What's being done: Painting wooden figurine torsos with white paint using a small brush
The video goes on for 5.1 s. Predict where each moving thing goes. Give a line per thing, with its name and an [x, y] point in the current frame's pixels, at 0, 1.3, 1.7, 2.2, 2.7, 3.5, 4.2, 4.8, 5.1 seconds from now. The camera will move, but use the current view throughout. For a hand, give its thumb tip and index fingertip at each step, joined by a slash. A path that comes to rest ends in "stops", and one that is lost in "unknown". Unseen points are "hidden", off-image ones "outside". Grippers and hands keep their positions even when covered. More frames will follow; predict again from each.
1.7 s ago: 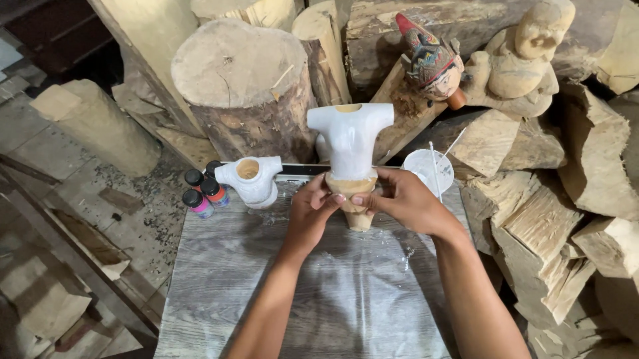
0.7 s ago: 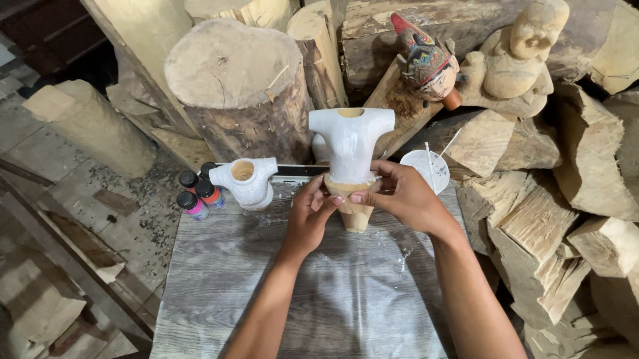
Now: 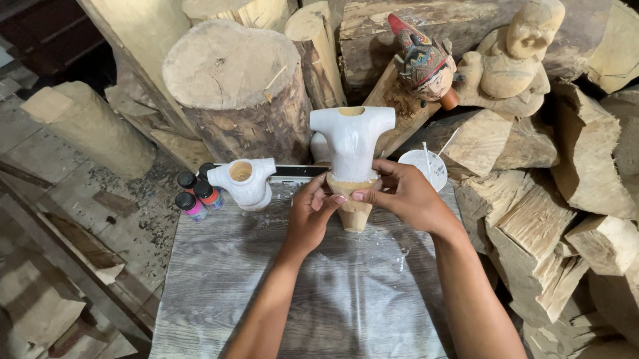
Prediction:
large white-painted wooden torso: [352, 153] [452, 156] [442, 155] [381, 162] [377, 164] stops
small white-painted wooden torso: [354, 220] [357, 188] [351, 184] [308, 179] [313, 181] [306, 182] [307, 181] [310, 177] [300, 179]
left hand: [345, 195]/[342, 170] [366, 218]/[331, 208] [359, 212]/[333, 206] [328, 215]/[289, 195] [321, 210]/[290, 185] [319, 211]/[285, 185] [322, 209]/[291, 187] [319, 203]/[286, 176] [318, 208]/[279, 178]
right hand: [352, 196]/[353, 169] [441, 199]/[443, 171] [433, 201]/[436, 171] [376, 209]/[380, 178] [365, 211]/[371, 180] stops

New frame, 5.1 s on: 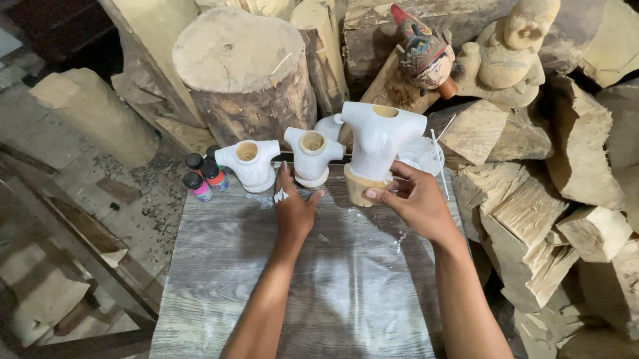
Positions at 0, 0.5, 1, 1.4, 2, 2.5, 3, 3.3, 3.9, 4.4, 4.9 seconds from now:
large white-painted wooden torso: [376, 150] [355, 160] [339, 170] [344, 177] [362, 188] [373, 192] [360, 190] [356, 190] [355, 189] [366, 197] [360, 200]
small thin paintbrush: [439, 164] [439, 164] [439, 164] [439, 164] [464, 143] [417, 157] [468, 132] [389, 159] [380, 163] [392, 177] [390, 192]
left hand: [319, 192]/[283, 161] [354, 219]/[338, 177] [341, 214]/[331, 188] [345, 223]/[339, 197] [358, 230]/[347, 215] [369, 234]/[361, 209] [366, 237]/[355, 206] [366, 236]/[354, 202] [366, 235]/[349, 206] [376, 244]/[356, 214] [381, 238]/[358, 223]
right hand: [365, 194]/[370, 166] [352, 207]/[355, 177] [383, 194]/[386, 160] [437, 180]/[455, 172] [480, 135]/[473, 147] [419, 161]/[422, 169] [501, 119]/[487, 129] [432, 152]/[411, 159] [406, 163]/[389, 173] [425, 175]/[403, 179] [410, 189]/[395, 191]

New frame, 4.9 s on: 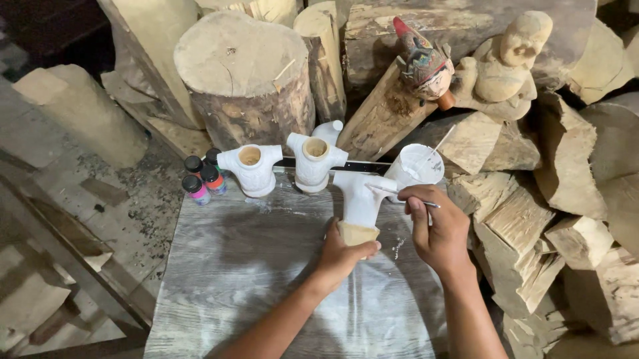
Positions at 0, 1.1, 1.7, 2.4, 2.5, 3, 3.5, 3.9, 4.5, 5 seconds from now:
large white-painted wooden torso: [361, 204] [358, 204] [356, 198] [355, 200] [355, 200] [363, 208] [354, 176] [352, 171] [368, 169] [367, 167]
small thin paintbrush: [404, 197] [416, 204] [400, 168] [395, 173] [396, 175] [406, 173] [419, 170] [418, 168] [439, 163] [432, 156]
left hand: [382, 242]/[359, 228] [377, 238]/[355, 222] [376, 235]/[355, 219] [375, 237]/[357, 222] [376, 236]/[357, 221] [381, 249]/[356, 227] [381, 210]/[353, 188] [374, 203]/[347, 180] [385, 204]/[362, 184] [389, 206]/[366, 183]
right hand: [417, 195]/[401, 196] [423, 202]/[404, 203] [391, 167]/[390, 171] [390, 172]/[383, 175] [388, 173]/[390, 184] [398, 172]/[392, 177] [412, 168]/[404, 176] [413, 163]/[399, 165] [433, 155]/[417, 157] [428, 148]/[410, 157]

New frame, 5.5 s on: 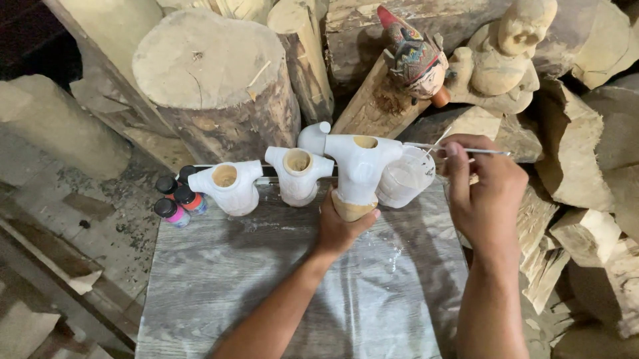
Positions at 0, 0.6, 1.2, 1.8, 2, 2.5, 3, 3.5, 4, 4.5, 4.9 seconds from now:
small thin paintbrush: [456, 150] [422, 160] [414, 177] [412, 172] [406, 179] [408, 180] [446, 157] [418, 166] [442, 160] stops
right hand: [453, 144]/[440, 148] [412, 164]/[422, 173] [409, 175]/[402, 183] [407, 168]/[398, 174] [400, 178]/[391, 180] [402, 177]/[393, 183] [437, 158]/[436, 161] [405, 172]/[417, 178] [438, 149]/[425, 157] [444, 150]/[428, 162] [444, 150]/[425, 163]

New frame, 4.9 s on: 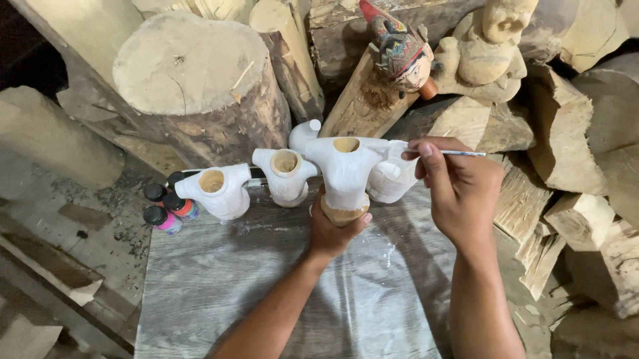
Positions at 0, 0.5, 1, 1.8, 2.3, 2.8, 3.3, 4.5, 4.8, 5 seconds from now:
small thin paintbrush: [429, 152] [431, 162] [421, 165] [417, 175] [413, 158] [437, 145] [418, 169] [422, 169] [422, 164] [428, 170]
right hand: [428, 144]/[411, 158] [418, 154]/[405, 163] [414, 157]/[399, 168] [413, 166]/[402, 182] [405, 166]/[414, 172] [436, 140]/[438, 146] [415, 157]/[404, 175] [417, 160]/[405, 176] [424, 155]/[407, 166] [422, 160]/[407, 174]

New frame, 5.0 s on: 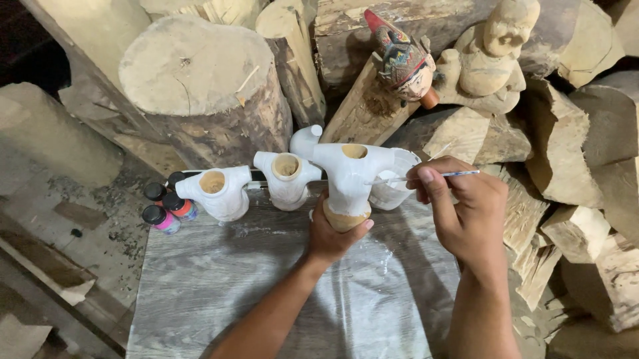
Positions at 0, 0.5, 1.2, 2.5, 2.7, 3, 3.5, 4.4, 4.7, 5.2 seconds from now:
large white-painted wooden torso: [350, 183] [353, 184] [356, 187] [358, 188] [359, 188] [359, 189] [358, 189] [362, 194] [362, 194] [357, 188]
small thin paintbrush: [429, 177] [414, 189] [406, 184] [410, 187] [405, 179] [407, 180] [413, 176] [413, 176] [423, 180] [424, 162]
right hand: [423, 166]/[409, 179] [400, 178]/[388, 192] [398, 178]/[385, 185] [402, 177]/[389, 190] [399, 172]/[382, 179] [404, 172]/[386, 180] [415, 167]/[395, 178] [419, 172]/[397, 180] [423, 170]/[401, 181] [418, 167]/[425, 172]

